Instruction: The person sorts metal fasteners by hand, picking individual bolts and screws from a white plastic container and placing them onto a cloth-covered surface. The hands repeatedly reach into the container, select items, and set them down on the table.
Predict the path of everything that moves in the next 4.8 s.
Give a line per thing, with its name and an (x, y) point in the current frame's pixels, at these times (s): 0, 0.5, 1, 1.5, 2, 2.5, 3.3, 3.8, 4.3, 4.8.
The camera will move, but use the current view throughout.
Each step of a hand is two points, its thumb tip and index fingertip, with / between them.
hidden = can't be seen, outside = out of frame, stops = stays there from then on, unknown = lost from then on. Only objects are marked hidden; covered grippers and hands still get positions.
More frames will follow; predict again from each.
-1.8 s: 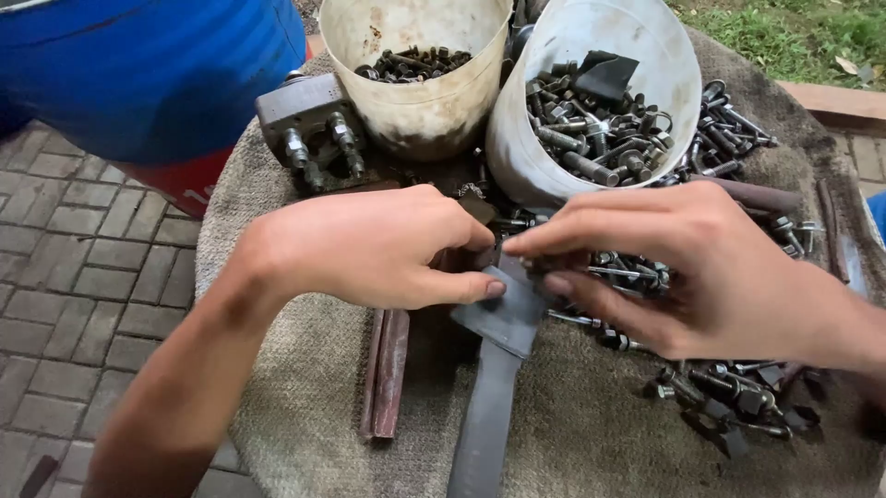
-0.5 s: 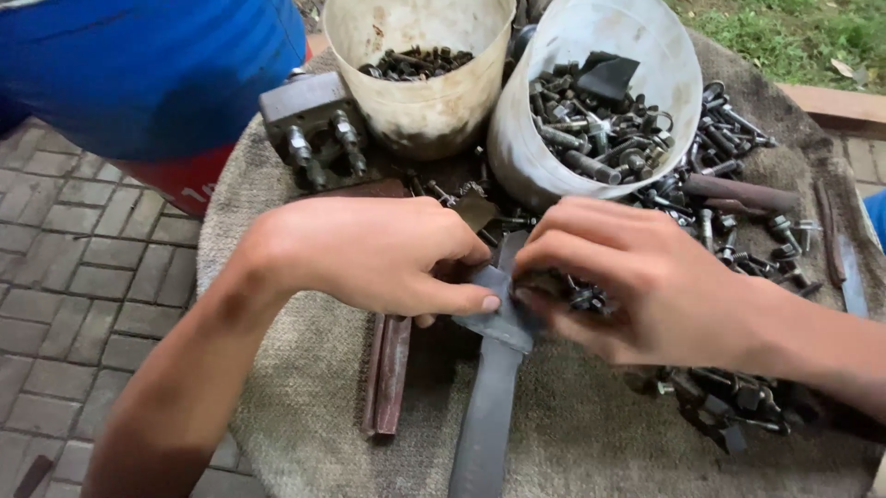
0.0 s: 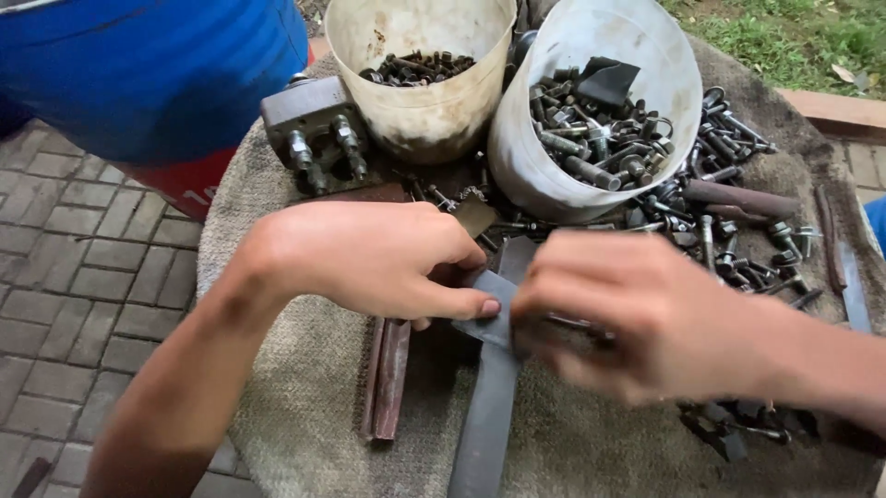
white plastic container of large bolts: (597, 111) (597, 111) (597, 111) (597, 111) (597, 111) (597, 111) (635, 138) (628, 131) (635, 143) (636, 132)
dark folded sandpaper piece: (606, 82) (606, 82) (606, 82) (606, 82) (606, 82) (606, 82) (657, 110) (649, 102) (639, 177) (640, 160)
short metal bolt: (529, 318) (526, 352) (526, 332) (527, 313) hidden hidden hidden hidden hidden hidden
left hand: (496, 311)/(427, 309) (498, 309)/(416, 303) (497, 306)/(414, 309) (496, 308)/(410, 295) (497, 309)/(413, 296) (529, 291)/(452, 295) (571, 260)/(540, 247) (516, 255)/(540, 237) (531, 248)/(533, 256) (535, 250)/(529, 265)
right hand: (537, 331)/(522, 329) (527, 368)/(511, 343) (518, 322)/(519, 307) (517, 331)/(504, 306) (543, 349)/(557, 318) (580, 300)/(616, 260) (565, 355)/(618, 342) (557, 339)/(609, 322) (581, 259)/(620, 282) (554, 227)/(533, 196)

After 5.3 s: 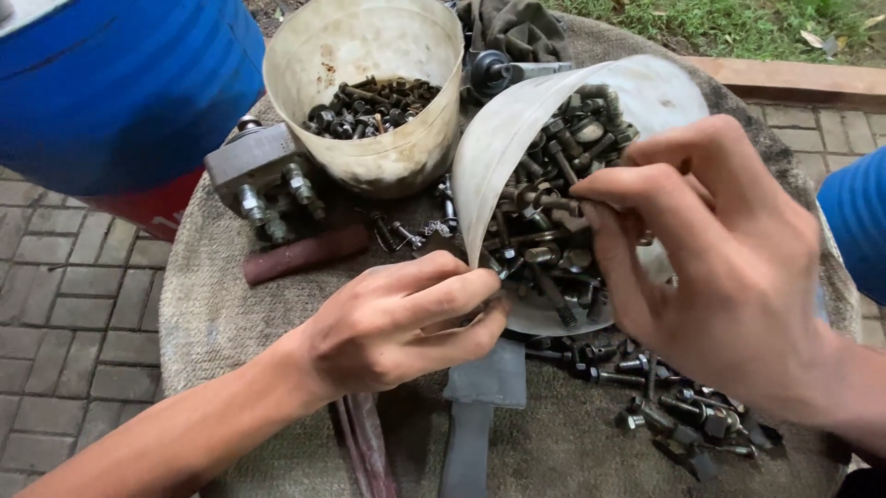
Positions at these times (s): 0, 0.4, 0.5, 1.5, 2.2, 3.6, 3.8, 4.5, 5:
left hand: (491, 299)/(489, 317) (494, 299)/(500, 305) (492, 301)/(498, 303) (495, 289)/(497, 307) (496, 303)/(501, 313) (499, 312)/(500, 319) (497, 310)/(502, 319) (498, 302)/(506, 317) (496, 300)/(508, 308)
right hand: (588, 194)/(593, 184) (552, 239)/(584, 236) (564, 244)/(564, 216) (603, 212)/(574, 220) (543, 292)/(560, 261) (552, 280)/(520, 225) (566, 274)/(530, 233) (567, 279)/(540, 235) (559, 303)/(544, 230)

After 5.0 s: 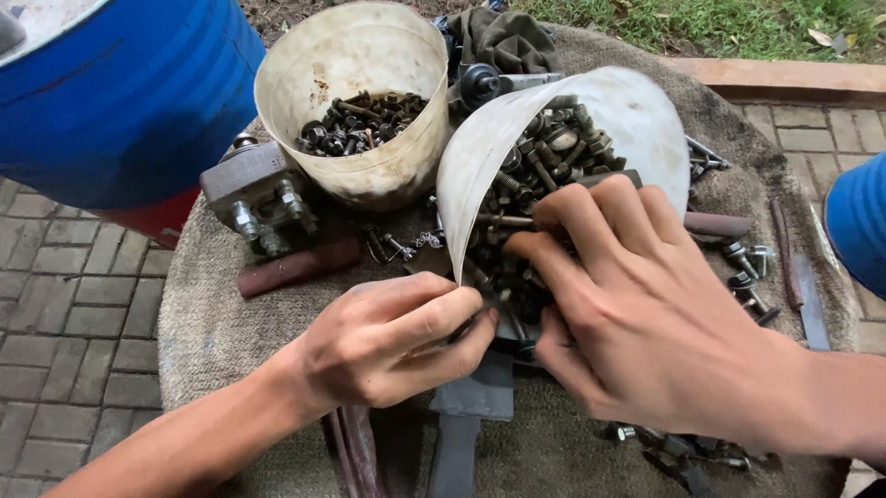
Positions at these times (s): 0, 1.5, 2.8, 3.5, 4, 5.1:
left hand: (475, 315)/(488, 322) (485, 326)/(488, 332) (482, 315)/(484, 328) (487, 325)/(486, 330) stops
right hand: (541, 316)/(526, 243) (511, 261)/(543, 250) (594, 246)/(584, 217) (556, 269)/(550, 200) (557, 248)/(539, 158) (546, 194)/(573, 195)

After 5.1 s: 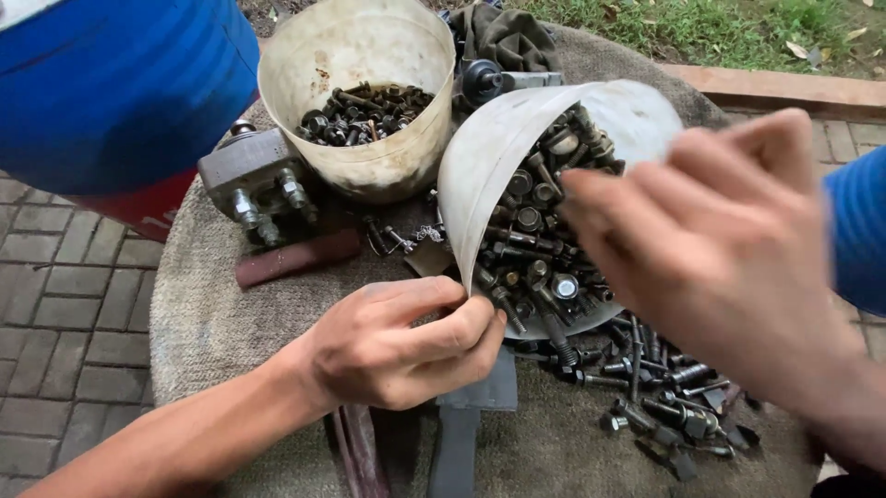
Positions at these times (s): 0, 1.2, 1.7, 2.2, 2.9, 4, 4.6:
dark folded sandpaper piece: hidden hidden (607, 201) (610, 201) (600, 198) (569, 173) (506, 209)
right hand: (552, 191)/(578, 192) (588, 211)/(592, 180) (575, 403)/(600, 389) (527, 464)/(537, 456) (598, 223)/(609, 179) (546, 214)/(587, 204) (515, 260)/(535, 224)

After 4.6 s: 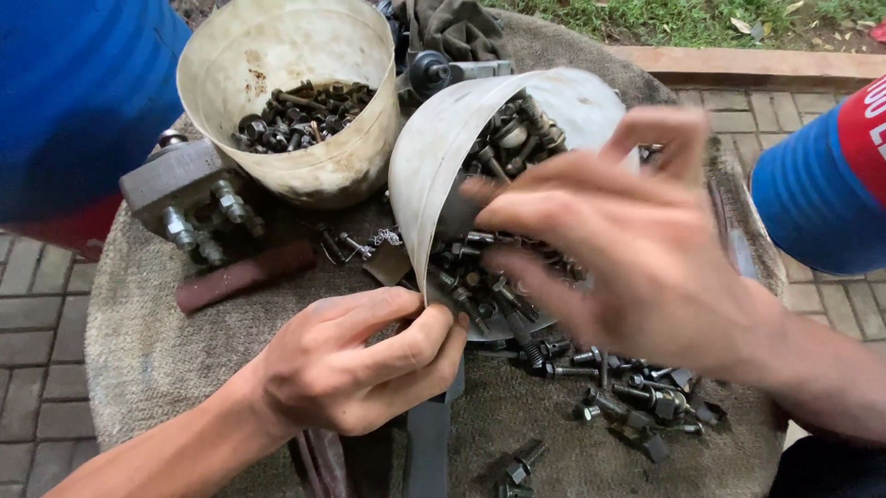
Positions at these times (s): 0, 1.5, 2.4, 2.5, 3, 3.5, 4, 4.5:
dark folded sandpaper piece: (460, 210) (453, 280) stops
short hex head bolt: hidden (538, 216) (554, 227) (556, 227) (558, 220) (568, 228) (577, 234) (538, 224)
right hand: (474, 262)/(489, 224) (538, 214)/(537, 190) (547, 207)/(548, 204) (548, 208)/(549, 205) (560, 199)/(572, 189) (543, 244)/(555, 226) (560, 207)/(572, 201) (555, 226)/(528, 177)

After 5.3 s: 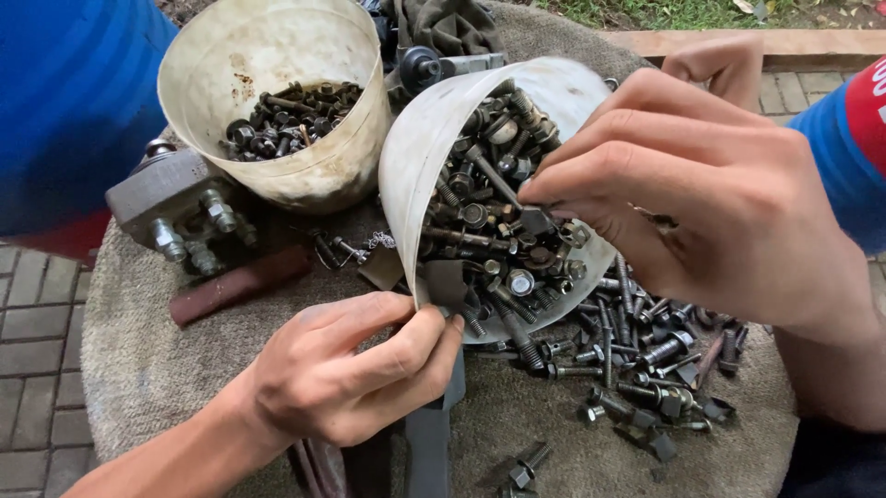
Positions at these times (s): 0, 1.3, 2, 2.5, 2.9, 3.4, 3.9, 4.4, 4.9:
thick threaded bolt: hidden hidden (555, 209) (577, 223) (575, 232) hidden hidden hidden hidden
right hand: (556, 194)/(532, 190) (533, 210)/(565, 188) (559, 160)/(583, 169) (572, 163)/(575, 191) (597, 150)/(596, 123) (595, 192)/(613, 158) (615, 184)/(601, 136) (559, 203)/(590, 177) (525, 208)/(560, 181)

